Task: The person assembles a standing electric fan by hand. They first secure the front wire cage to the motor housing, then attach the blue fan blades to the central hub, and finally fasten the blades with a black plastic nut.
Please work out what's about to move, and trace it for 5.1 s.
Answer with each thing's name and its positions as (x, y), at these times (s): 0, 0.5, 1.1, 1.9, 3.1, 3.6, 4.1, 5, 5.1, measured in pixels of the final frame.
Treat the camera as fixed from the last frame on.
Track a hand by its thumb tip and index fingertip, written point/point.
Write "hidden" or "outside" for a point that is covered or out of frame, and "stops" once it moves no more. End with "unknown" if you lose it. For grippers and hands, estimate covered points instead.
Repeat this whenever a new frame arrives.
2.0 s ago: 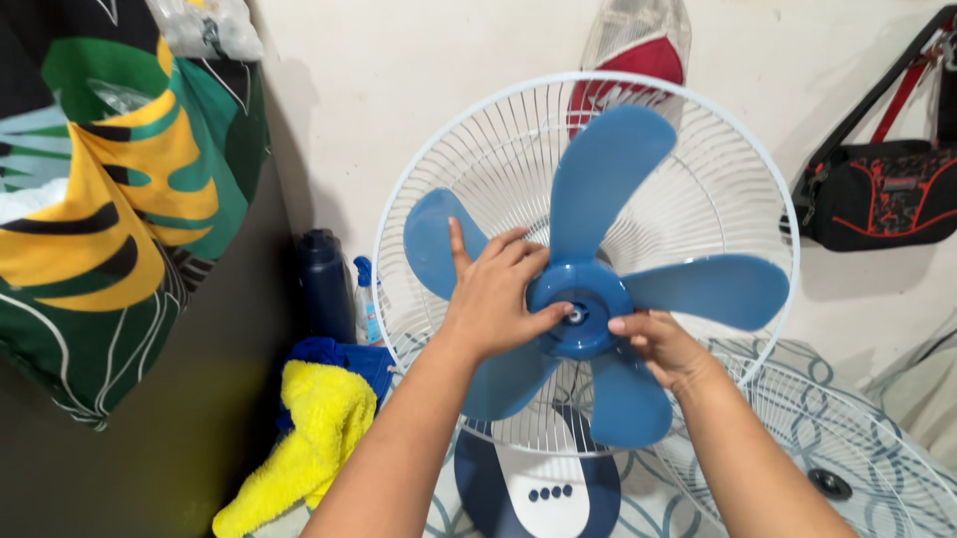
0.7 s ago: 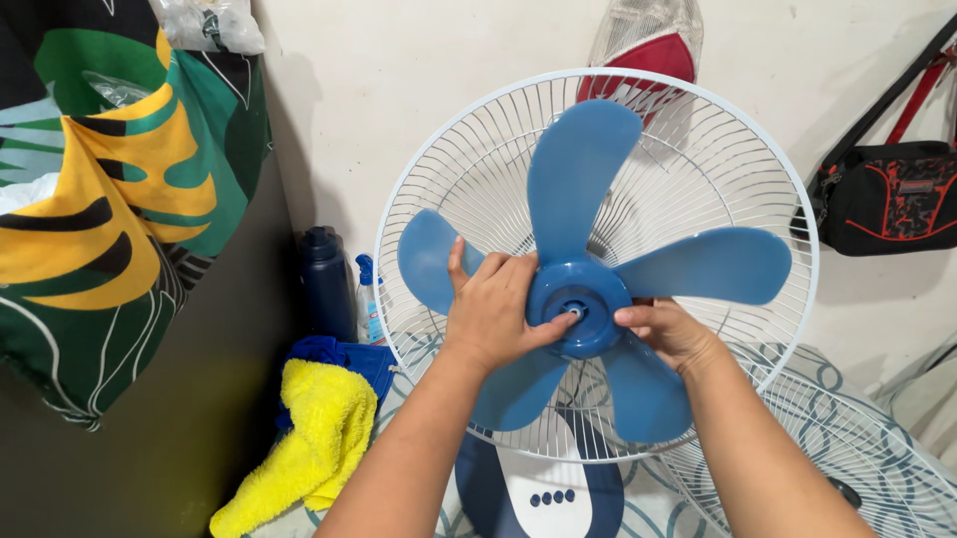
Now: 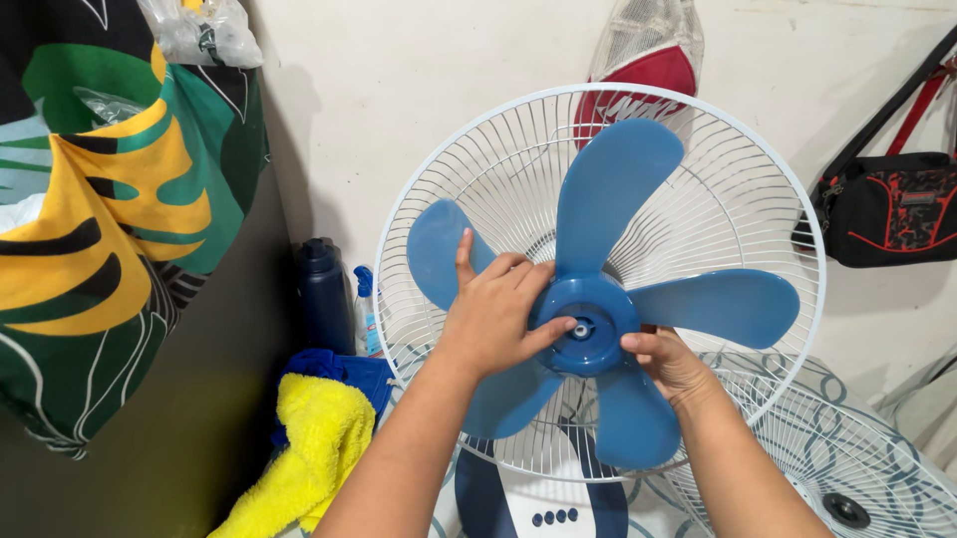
left hand: (575, 325)/(551, 266) (580, 317)/(561, 268) (570, 294)/(555, 272) (567, 329)/(545, 301) (498, 315)/(492, 288) (402, 245)/(412, 247) (393, 246)/(416, 255) (381, 245)/(412, 252) (381, 246)/(412, 253)
right hand: (624, 340)/(605, 306) (617, 358)/(595, 339) (617, 353)/(596, 325) (618, 363)/(597, 340) (546, 383)/(562, 287) (551, 388)/(566, 284) (540, 363)/(637, 274) (576, 351)/(593, 287) (580, 342)/(622, 279)

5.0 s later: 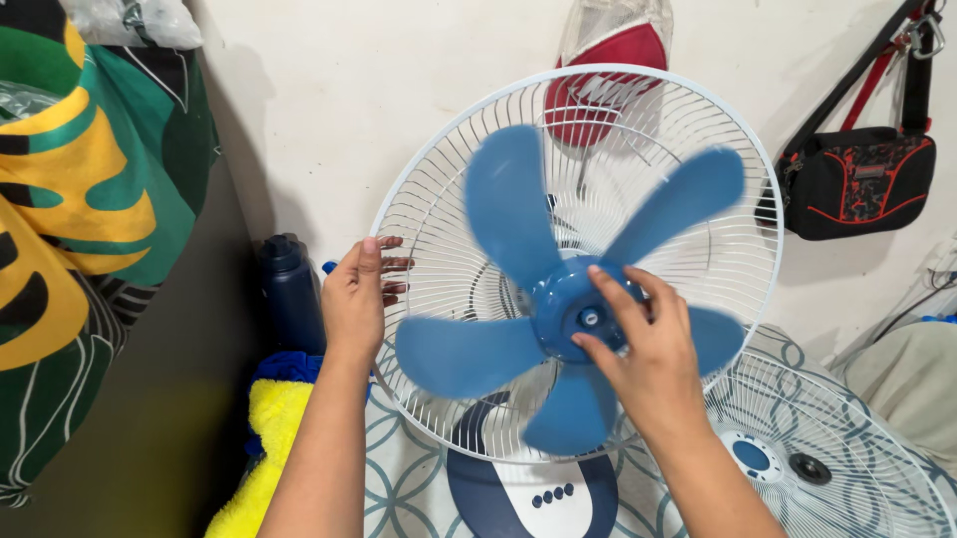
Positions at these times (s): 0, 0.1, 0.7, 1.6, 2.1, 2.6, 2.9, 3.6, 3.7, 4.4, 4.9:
left hand: (369, 235)/(400, 242) (370, 237)/(400, 243) (362, 239)/(395, 246) (363, 240)/(394, 246) (363, 241)/(396, 247) (371, 242)/(398, 247) (373, 244)/(397, 246) (543, 326)/(504, 282) (560, 328)/(529, 278) (571, 312)/(586, 270) (539, 327)/(542, 304)
right hand: (579, 336)/(596, 271) (581, 327)/(622, 262) (598, 326)/(628, 343) (601, 318)/(619, 291) (577, 357)/(609, 260) (567, 376)/(580, 268) (583, 385)/(563, 285) (565, 379)/(606, 269) (565, 377)/(612, 269) (603, 333)/(628, 328) (550, 401)/(565, 301)

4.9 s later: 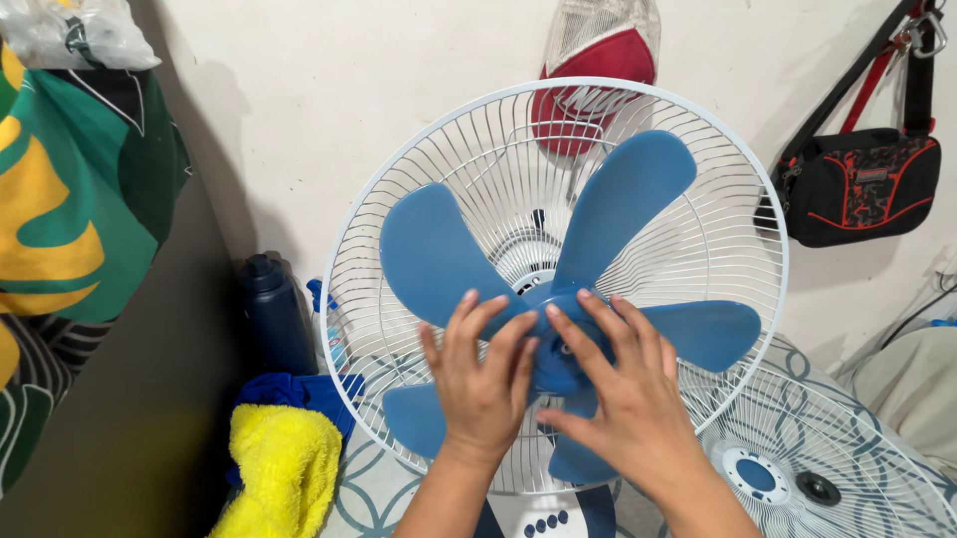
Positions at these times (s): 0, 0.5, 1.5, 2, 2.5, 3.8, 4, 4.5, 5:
blue five-blade fan propeller: (565, 338) (565, 330) (575, 332) (562, 332) (560, 329) (579, 330) (582, 330) (551, 320) (564, 325)
fan body with white cage and navy base: (549, 311) (549, 311) (549, 311) (549, 311) (549, 311) (543, 304) (541, 302) (524, 289) (517, 287)
left hand: (528, 340)/(529, 318) (547, 390)/(529, 367) (540, 345)/(536, 316) (539, 352)/(536, 318) (540, 349)/(541, 306) (543, 323)/(553, 287) (544, 335)/(556, 305) (543, 316)/(542, 286) (534, 325)/(549, 297)
right hand: (542, 419)/(552, 315) (587, 357)/(621, 378) (612, 346)/(638, 293) (603, 345)/(627, 346) (585, 342)/(616, 297) (617, 332)/(640, 306) (617, 328)/(636, 302) (535, 388)/(541, 288) (535, 382)/(560, 278)

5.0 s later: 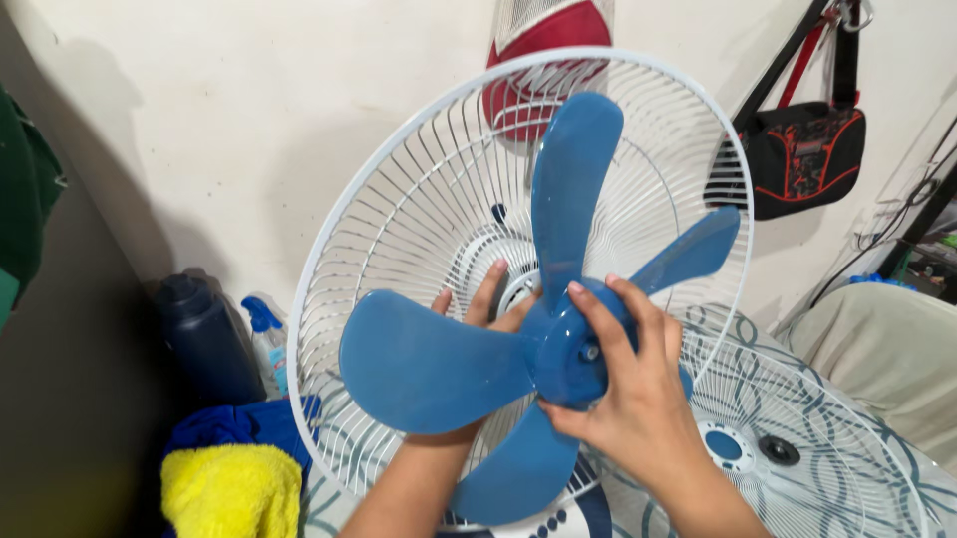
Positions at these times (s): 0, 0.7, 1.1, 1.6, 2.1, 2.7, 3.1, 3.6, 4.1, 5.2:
fan body with white cage and navy base: (523, 305) (534, 301) (544, 309) (544, 309) (544, 309) (535, 311) (534, 311) (534, 308) (535, 302) (542, 311)
left hand: (534, 340)/(549, 307) (550, 344)/(560, 309) (480, 407)/(476, 377) (490, 437)/(489, 398) (474, 428)/(455, 393) (352, 285)/(363, 243) (360, 292)/(364, 242) (356, 288)/(363, 243) (330, 300)/(350, 265) (338, 308)/(319, 255)
right hand: (549, 410)/(574, 291) (559, 402)/(585, 290) (561, 399)/(604, 281) (563, 426)/(608, 293) (565, 427)/(601, 296) (578, 409)/(588, 296) (564, 405)/(593, 288) (557, 403)/(593, 281) (550, 407)/(577, 299) (567, 420)/(559, 311)

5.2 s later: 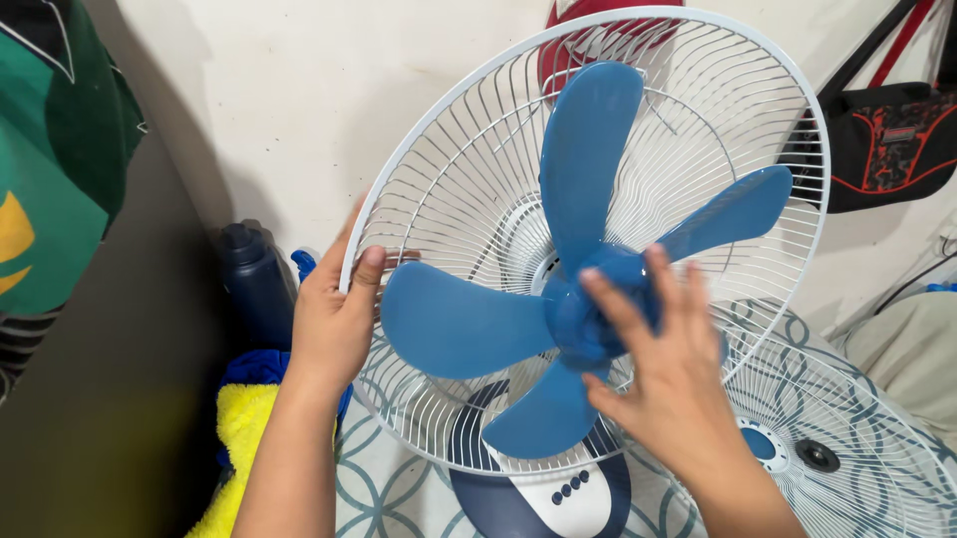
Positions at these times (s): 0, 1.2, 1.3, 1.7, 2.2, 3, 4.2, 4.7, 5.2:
blue five-blade fan propeller: (601, 302) (602, 297) (603, 297) (609, 296) (559, 299) (559, 299) (559, 299) (604, 287) (602, 284)
fan body with white cage and navy base: (571, 269) (601, 269) stops
black plastic nut: (816, 454) (816, 454) (816, 454) (816, 454) (816, 454) (768, 451) (783, 373) (615, 324) (620, 311)
left hand: (383, 245)/(370, 197) (328, 281)/(308, 232) (406, 328)/(420, 286) (584, 359)/(608, 305) (701, 440)/(748, 418) (714, 490)/(725, 458) (787, 393)/(769, 347) (616, 340)/(605, 289) (566, 331)/(566, 285)
right hand: (584, 380)/(588, 272) (611, 326)/(616, 311) (614, 330)/(615, 313) (624, 328)/(618, 316) (744, 397)/(741, 376) (772, 484)/(755, 435) (774, 392)/(819, 348) (617, 348)/(628, 303) (610, 341)/(606, 300)

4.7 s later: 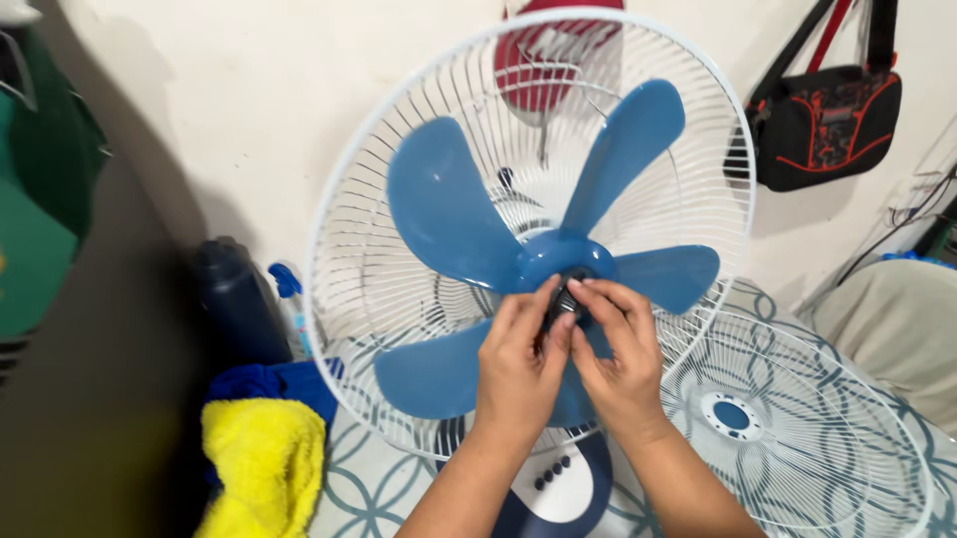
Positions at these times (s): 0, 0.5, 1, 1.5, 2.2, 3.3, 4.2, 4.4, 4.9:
blue five-blade fan propeller: (565, 279) (563, 277) (560, 250) (561, 257) (561, 257) (561, 257) (545, 249) (553, 257) (553, 255)
fan body with white cage and navy base: (532, 262) (532, 262) (532, 262) (532, 262) (523, 331) (524, 309) (567, 257) stops
black plastic nut: (567, 303) (570, 293) (571, 271) (607, 405) (614, 433) (599, 431) (611, 278) (591, 287) (586, 282)
left hand: (570, 317)/(557, 277) (531, 316)/(526, 277) (536, 293)/(520, 254) (535, 433)/(530, 416) (506, 475)/(446, 459) (483, 460)/(461, 441) (548, 260)/(509, 219) (550, 268)/(511, 227) (539, 268)/(521, 219)
right hand: (575, 326)/(578, 287) (568, 321)/(558, 285) (564, 295)/(551, 269) (606, 416)/(599, 390) (604, 432)/(599, 430) (584, 435)/(597, 422) (565, 296)/(610, 237) (553, 310)/(588, 250) (562, 305)/(577, 262)

